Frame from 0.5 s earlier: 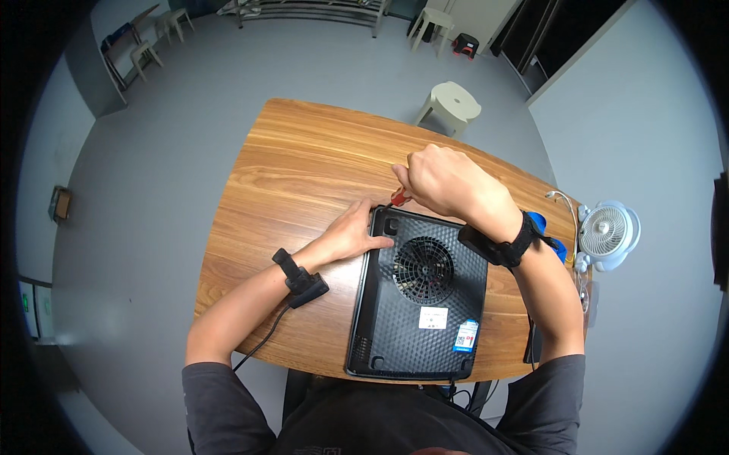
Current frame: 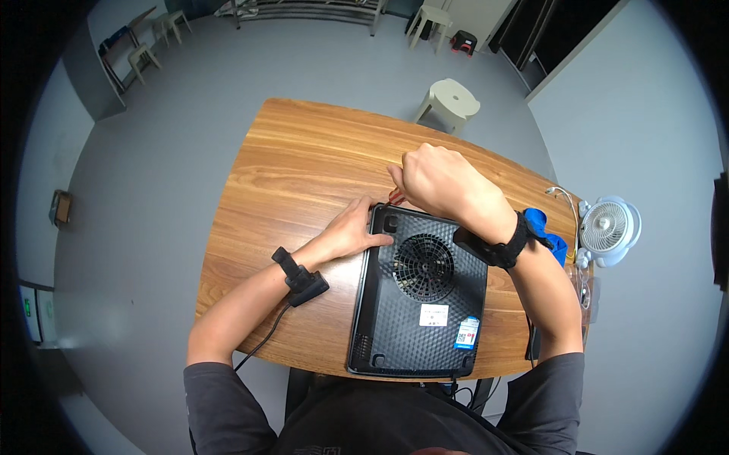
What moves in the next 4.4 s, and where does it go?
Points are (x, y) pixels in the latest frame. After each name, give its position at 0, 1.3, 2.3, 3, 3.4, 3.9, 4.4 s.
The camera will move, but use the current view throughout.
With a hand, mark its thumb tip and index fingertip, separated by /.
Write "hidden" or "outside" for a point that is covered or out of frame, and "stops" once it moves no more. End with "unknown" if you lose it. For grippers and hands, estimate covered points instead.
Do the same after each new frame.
red-handled screwdriver: (396, 196) (404, 196) (396, 199) (487, 192) (511, 245) (495, 259) (486, 264)
left hand: (391, 242)/(377, 205) (391, 242)/(379, 204) (388, 240)/(376, 203) (385, 237)/(371, 198) (383, 238)/(382, 188) (416, 356)/(455, 316) (413, 365)/(455, 314)
right hand: (398, 183)/(415, 171) (399, 199)/(409, 179) (397, 190)/(417, 188) (502, 197)/(501, 197) (518, 250)/(516, 248) (495, 270)/(501, 264) (484, 277)/(495, 268)

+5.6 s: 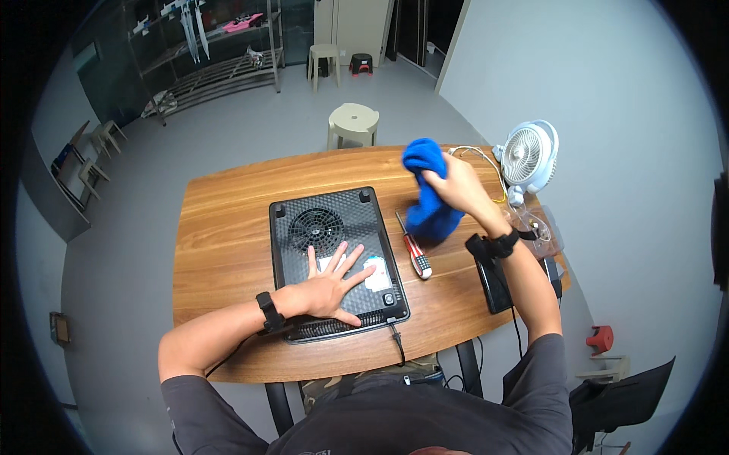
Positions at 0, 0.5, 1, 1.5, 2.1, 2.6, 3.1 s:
blue cloth: (431, 193) (380, 222) (378, 222) (382, 230) (374, 241) stops
left hand: (357, 327)/(369, 268) (317, 279)/(314, 230) (313, 292)/(304, 233) unknown
right hand: (424, 174)/(431, 166) (353, 218)/(355, 180) (351, 211)/(357, 184) (355, 240)/(364, 209) (356, 253)/(361, 226) (404, 224)/(407, 209) (406, 259)/(403, 249)

